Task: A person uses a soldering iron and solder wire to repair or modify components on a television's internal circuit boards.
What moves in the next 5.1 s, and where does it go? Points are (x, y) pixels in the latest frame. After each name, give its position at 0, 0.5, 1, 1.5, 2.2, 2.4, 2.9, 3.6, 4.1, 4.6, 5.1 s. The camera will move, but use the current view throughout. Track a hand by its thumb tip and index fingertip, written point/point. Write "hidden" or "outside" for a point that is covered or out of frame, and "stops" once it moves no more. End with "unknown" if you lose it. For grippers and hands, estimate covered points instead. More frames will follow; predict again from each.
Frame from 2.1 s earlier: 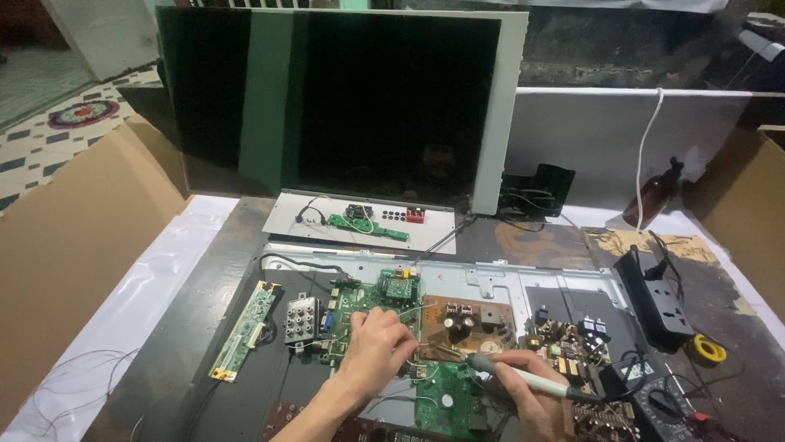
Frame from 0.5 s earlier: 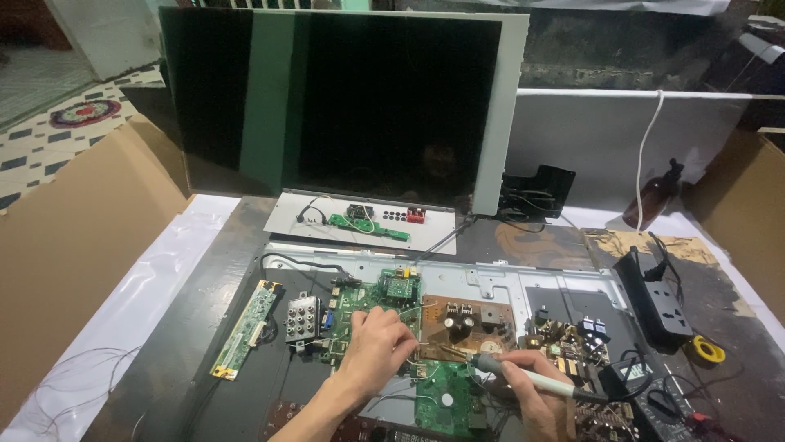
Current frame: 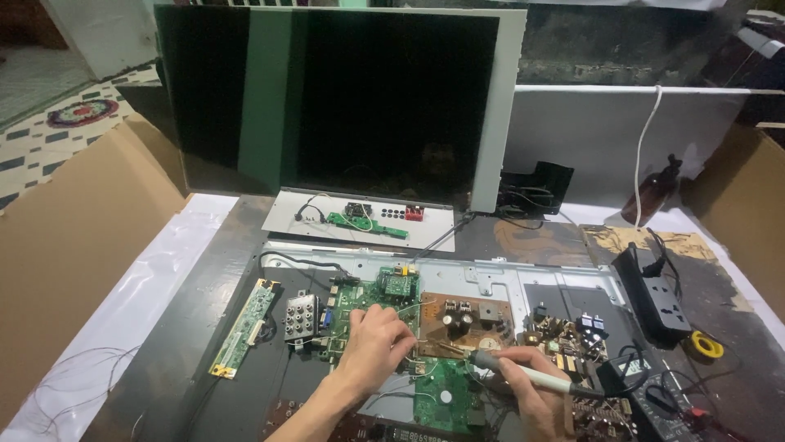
soldering iron with white and grey handle: (504, 367) (506, 366) (501, 366) (504, 367) (513, 365) (515, 362) (516, 297) (506, 262) (506, 268) stops
left hand: (417, 342)/(406, 348) (416, 340)/(404, 347) (417, 342)/(407, 346) (419, 341)/(408, 347) (417, 312)/(414, 311) (425, 296)/(421, 300) (429, 304)/(418, 299) (424, 299)/(421, 301) stops
right hand: (506, 361)/(495, 358) (508, 359)/(498, 359) (502, 362)/(493, 356) (507, 361)/(496, 358) (511, 357)/(500, 356) (515, 355)/(504, 355) (515, 298)/(509, 295) (507, 249)/(493, 267) (497, 259)/(495, 271) stops

